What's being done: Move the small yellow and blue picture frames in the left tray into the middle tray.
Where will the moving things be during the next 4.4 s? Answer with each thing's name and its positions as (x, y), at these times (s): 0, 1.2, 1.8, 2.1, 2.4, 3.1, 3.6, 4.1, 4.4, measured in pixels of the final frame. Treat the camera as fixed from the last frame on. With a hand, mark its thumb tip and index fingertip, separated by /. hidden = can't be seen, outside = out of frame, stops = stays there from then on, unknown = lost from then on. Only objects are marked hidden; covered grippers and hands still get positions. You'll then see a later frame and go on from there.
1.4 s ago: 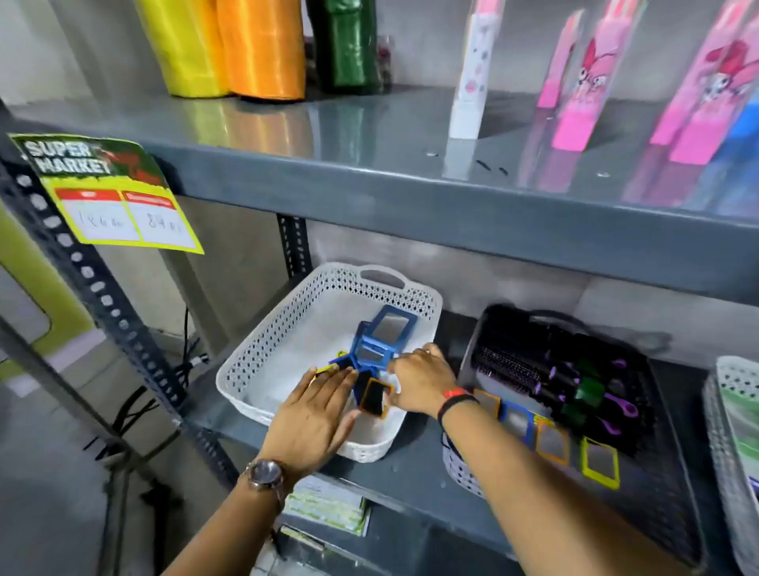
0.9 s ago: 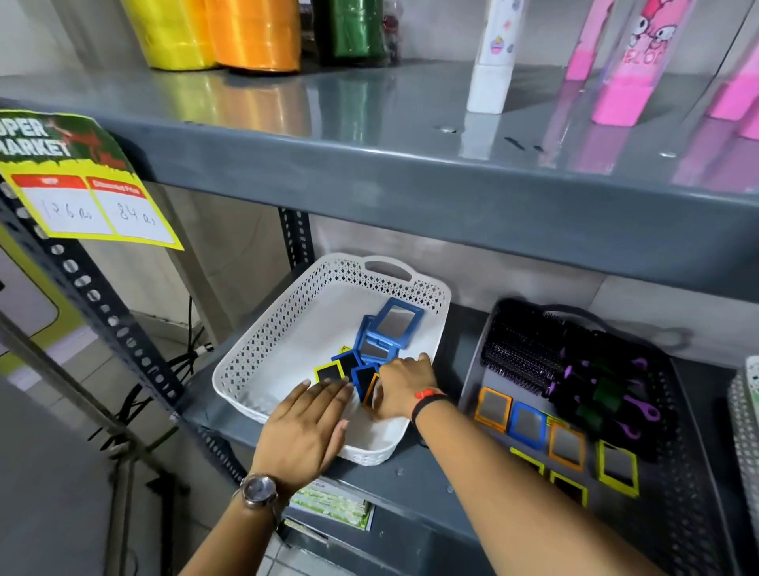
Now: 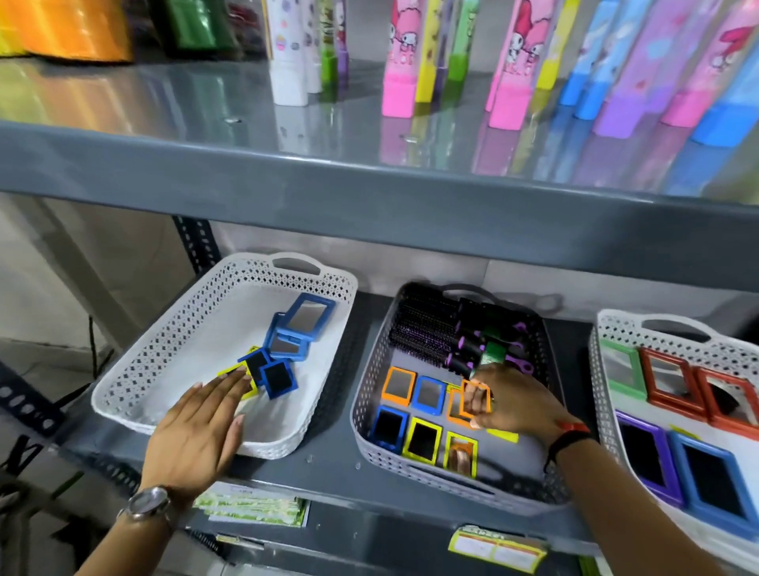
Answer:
small yellow picture frame: (241, 379) (241, 379) (251, 384) (246, 369) (331, 342) (511, 461) (476, 454) (465, 455) (470, 457)
right hand: (477, 425)/(474, 413) (304, 368)/(296, 348) (252, 400)/(244, 369) (256, 386)/(253, 355) (338, 363)/(335, 322) (518, 480)/(507, 427) (481, 468)/(477, 421) (474, 471)/(473, 449) (437, 405)/(441, 384)

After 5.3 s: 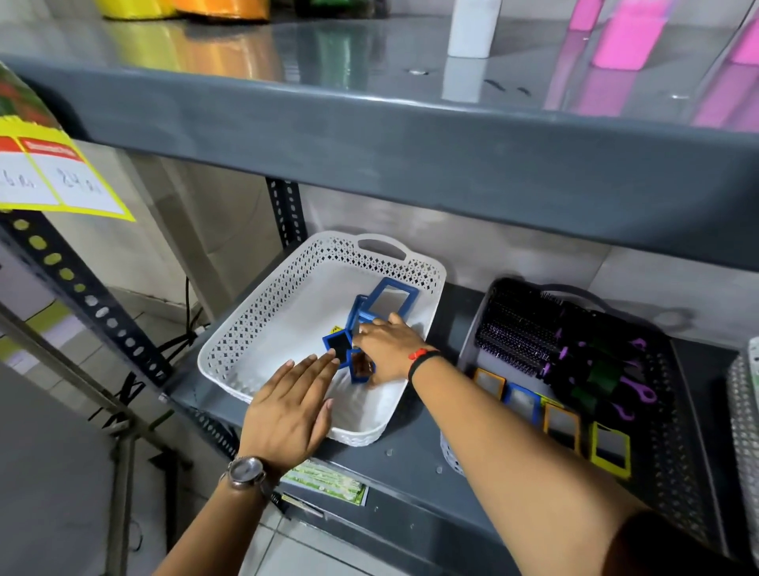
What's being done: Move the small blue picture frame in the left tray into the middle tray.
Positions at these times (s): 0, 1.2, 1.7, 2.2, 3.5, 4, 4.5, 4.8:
small blue picture frame: (361, 366) (620, 511) (618, 510) hidden (601, 508) hidden hidden hidden
small blue picture frame: (339, 347) (339, 347) (339, 347) (344, 349) (622, 501) (613, 502) stops
left hand: (332, 384)/(331, 356) (328, 384)/(318, 356) (335, 385)/(325, 357) (332, 383)/(330, 352) (334, 391)/(325, 361) (334, 387)/(324, 361) (338, 386)/(325, 357) (379, 393)/(368, 362)
right hand: (364, 380)/(357, 341) (617, 501)/(611, 469) (616, 506)/(612, 461) (363, 355)/(341, 325) (628, 518)/(617, 491) (621, 509)/(608, 477) (616, 493)/(624, 466) (612, 493)/(626, 469)

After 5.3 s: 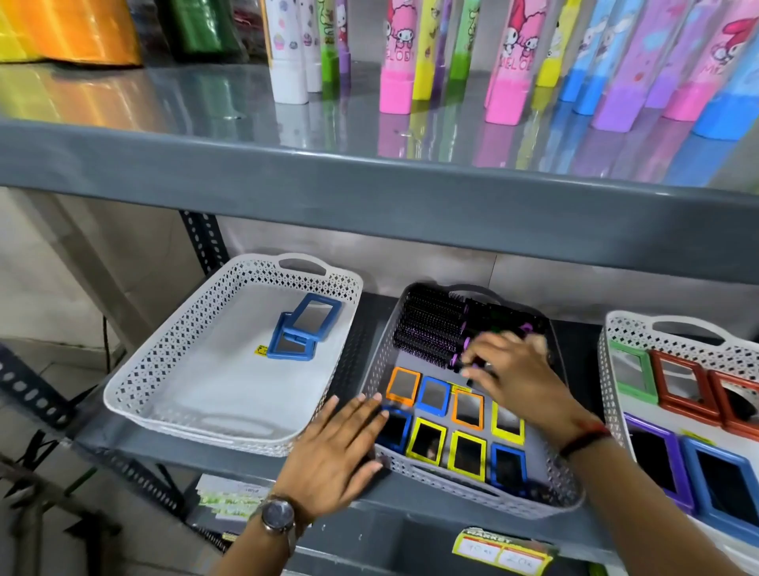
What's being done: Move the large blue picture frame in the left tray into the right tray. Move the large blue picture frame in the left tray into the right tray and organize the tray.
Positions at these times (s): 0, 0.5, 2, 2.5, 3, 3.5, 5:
large blue picture frame: (312, 316) (309, 314) (628, 388) outside outside outside outside
large blue picture frame: (291, 341) (291, 341) (291, 341) (291, 341) (291, 341) (291, 341) (299, 309)
left hand: (380, 443)/(378, 409) (375, 455)/(381, 402) (376, 450)/(377, 405) (380, 445)/(375, 405) (385, 447)/(383, 402) (388, 443)/(389, 398) (377, 449)/(379, 401)
right hand: (458, 364)/(463, 358) (319, 322)/(320, 290) (656, 450)/(639, 362) outside outside (722, 440)/(684, 382) (310, 342)/(303, 288)

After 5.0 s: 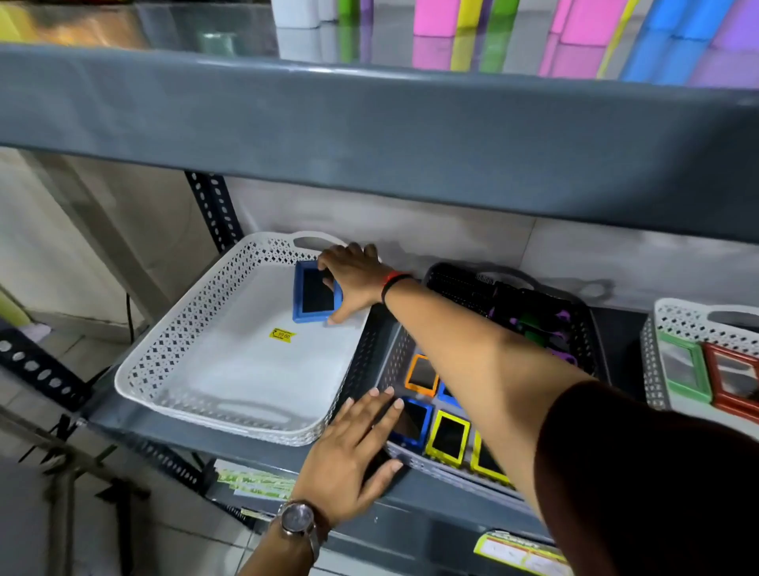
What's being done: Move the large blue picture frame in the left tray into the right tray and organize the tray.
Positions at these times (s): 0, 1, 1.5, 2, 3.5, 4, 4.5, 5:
large blue picture frame: (317, 291) outside outside outside stops
white perforated plastic tray: (706, 368) (706, 368) (706, 368) outside outside outside stops
left hand: (400, 447)/(403, 394) (422, 444)/(430, 386) (427, 437)/(432, 385) outside (736, 455)/(684, 410) (505, 336)/(477, 303) (394, 361)/(383, 342) (408, 382)/(399, 364)
right hand: (329, 326)/(322, 269) outside outside outside outside (693, 375)/(676, 354) (609, 445)/(619, 398) (637, 435)/(629, 392)

